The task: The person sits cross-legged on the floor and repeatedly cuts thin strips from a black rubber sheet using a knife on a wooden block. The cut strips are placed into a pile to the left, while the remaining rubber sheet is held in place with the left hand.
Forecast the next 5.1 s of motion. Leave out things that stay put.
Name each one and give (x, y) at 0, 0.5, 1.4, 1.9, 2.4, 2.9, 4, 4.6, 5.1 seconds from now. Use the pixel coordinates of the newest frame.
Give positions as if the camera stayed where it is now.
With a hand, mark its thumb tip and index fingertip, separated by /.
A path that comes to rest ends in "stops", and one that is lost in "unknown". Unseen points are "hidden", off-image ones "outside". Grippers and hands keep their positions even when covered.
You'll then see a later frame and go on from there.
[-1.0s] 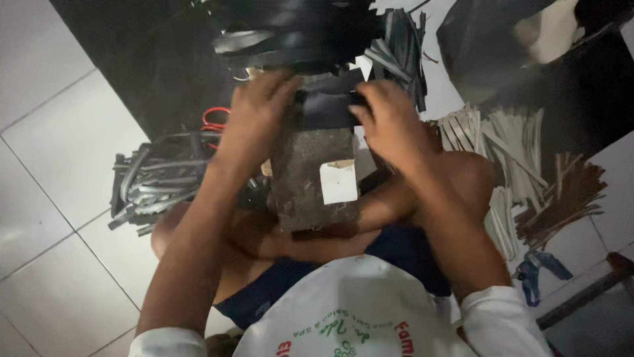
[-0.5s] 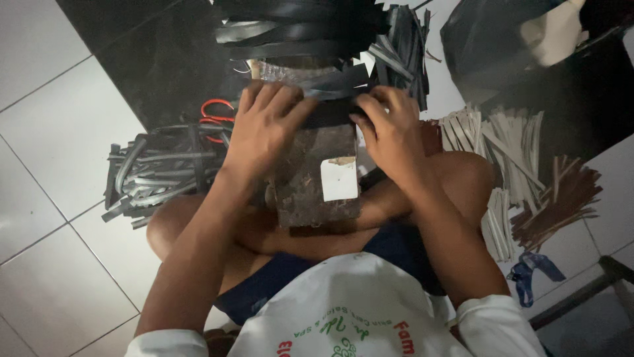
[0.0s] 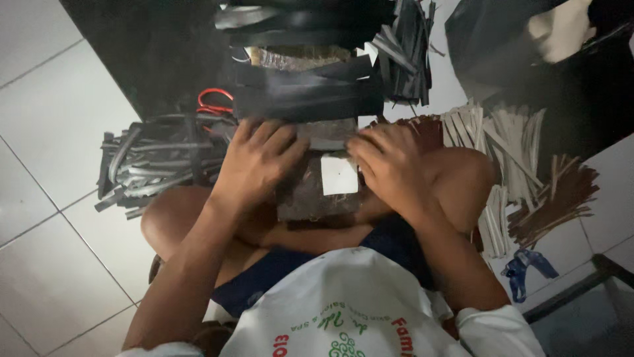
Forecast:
black rubber strip with grey underside: (317, 137) (296, 172) (307, 177) (310, 180) (330, 174) (351, 175) (413, 133) (356, 153) (304, 171)
left hand: (298, 154)/(304, 134) (334, 183)/(337, 162) (333, 188)/(344, 165) (333, 186)/(341, 161) (332, 173)/(347, 158) (335, 175)/(351, 159) (363, 186)/(369, 169) (330, 185)/(341, 150) (338, 183)/(342, 162)
right hand: (351, 155)/(351, 144) (358, 175)/(358, 159) (364, 163)/(362, 158) (365, 150)/(363, 155) (378, 143)/(374, 149) (381, 137)/(382, 142) (474, 108)/(475, 110) (368, 206)/(368, 194) (360, 174)/(356, 160)

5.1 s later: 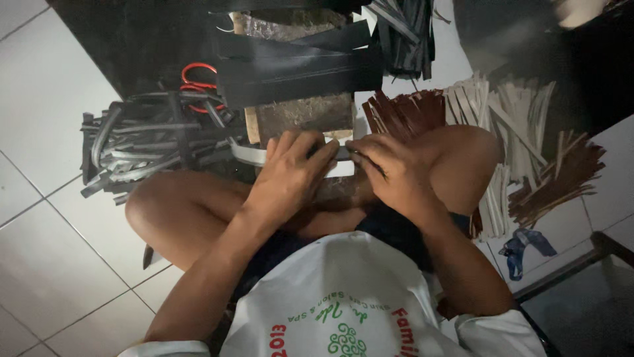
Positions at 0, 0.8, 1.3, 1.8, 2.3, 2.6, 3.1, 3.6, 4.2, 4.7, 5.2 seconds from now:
black rubber strip with grey underside: (294, 156) (287, 158) (300, 167) (305, 161) (323, 158) (340, 155) (350, 155) (356, 149) (363, 139) (410, 124) outside
left hand: (331, 168)/(336, 145) (318, 172)/(334, 147) (333, 180)/(339, 146) (323, 158)/(338, 139) (324, 159)/(342, 139) (327, 157)/(343, 139) (328, 158)/(345, 139) (329, 161)/(346, 141) (335, 161)/(357, 141) (370, 160)/(371, 140) (242, 22)/(240, 4)
right hand: (356, 158)/(351, 142) (365, 153)/(355, 142) (360, 133)/(358, 139) (364, 125)/(361, 132) (371, 117)/(369, 125) (373, 113)/(372, 122) (377, 111)/(379, 116) (376, 104)/(378, 109) (375, 97)/(381, 106) (477, 70)/(478, 77) outside

